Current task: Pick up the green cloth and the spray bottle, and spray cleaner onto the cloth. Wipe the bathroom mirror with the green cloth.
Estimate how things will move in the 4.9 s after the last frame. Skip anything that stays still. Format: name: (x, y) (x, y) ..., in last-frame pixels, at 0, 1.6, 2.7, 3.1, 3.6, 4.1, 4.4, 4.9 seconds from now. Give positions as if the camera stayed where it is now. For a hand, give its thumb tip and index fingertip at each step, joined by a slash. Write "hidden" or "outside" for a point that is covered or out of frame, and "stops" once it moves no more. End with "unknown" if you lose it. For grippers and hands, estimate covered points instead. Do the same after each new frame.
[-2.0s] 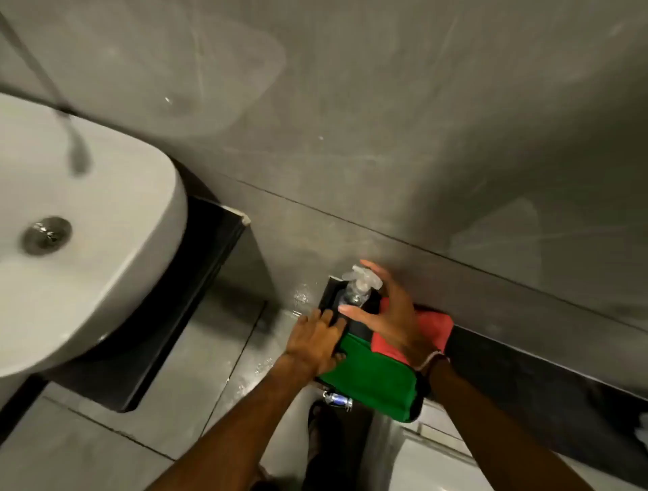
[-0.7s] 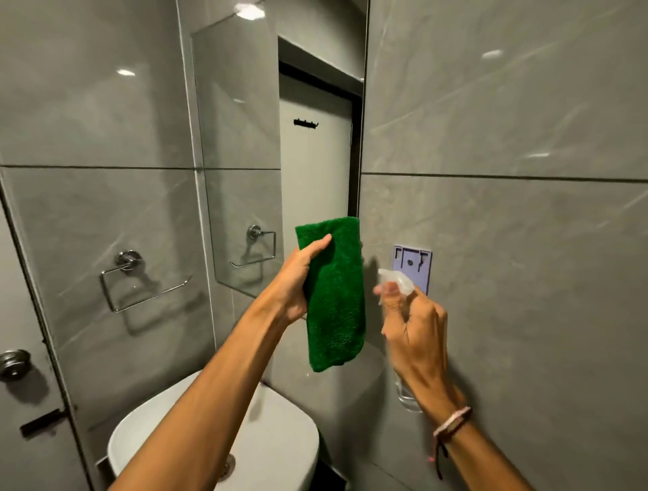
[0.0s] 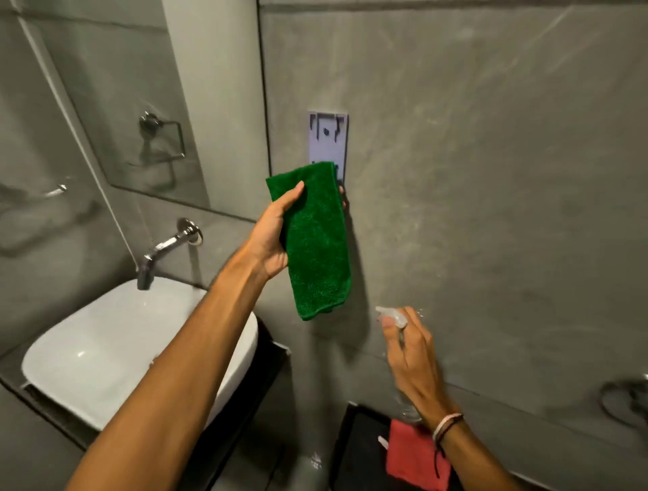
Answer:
green cloth: (316, 241) outside (83, 79) (193, 135) outside (193, 201) (198, 75) outside
left hand: (305, 188)/(331, 193) outside (69, 72)/(41, 61) (185, 122)/(153, 104) outside (181, 193)/(159, 189) (238, 64)/(201, 24) outside
right hand: (387, 313)/(374, 308) outside outside outside outside outside outside outside

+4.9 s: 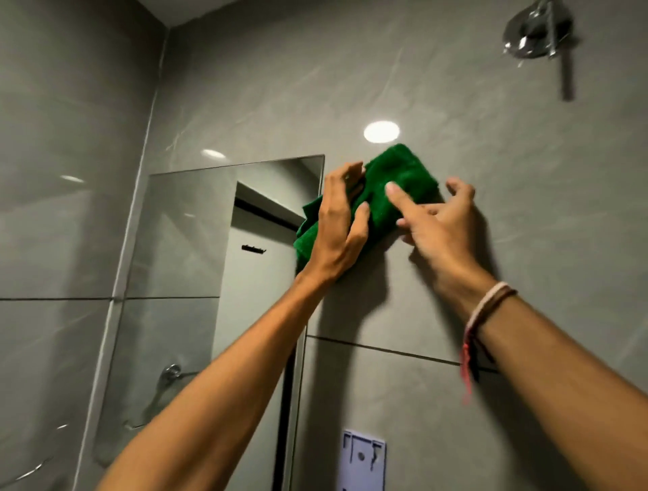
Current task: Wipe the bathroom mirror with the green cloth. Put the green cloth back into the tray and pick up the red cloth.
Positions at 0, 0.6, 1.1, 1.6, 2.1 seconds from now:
green cloth: (375, 200) outside hidden hidden hidden
left hand: (359, 208)/(354, 173) outside outside outside outside
right hand: (388, 180)/(438, 180) outside unknown

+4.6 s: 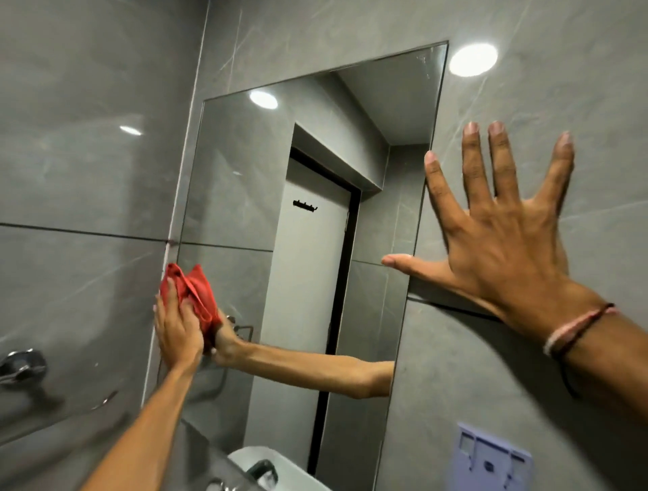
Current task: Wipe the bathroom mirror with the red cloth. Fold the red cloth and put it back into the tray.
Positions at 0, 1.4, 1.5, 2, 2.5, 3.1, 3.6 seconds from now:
red cloth: (186, 301) (197, 367) (226, 415) (374, 226) outside hidden hidden
left hand: (186, 304)/(171, 284) (193, 373)/(173, 358) (224, 428)/(199, 409) (379, 228)/(351, 186) outside/(628, 61) unknown
right hand: (389, 256)/(437, 152) (433, 256)/(460, 158) (431, 259)/(457, 159) (463, 231)/(485, 150) outside unknown

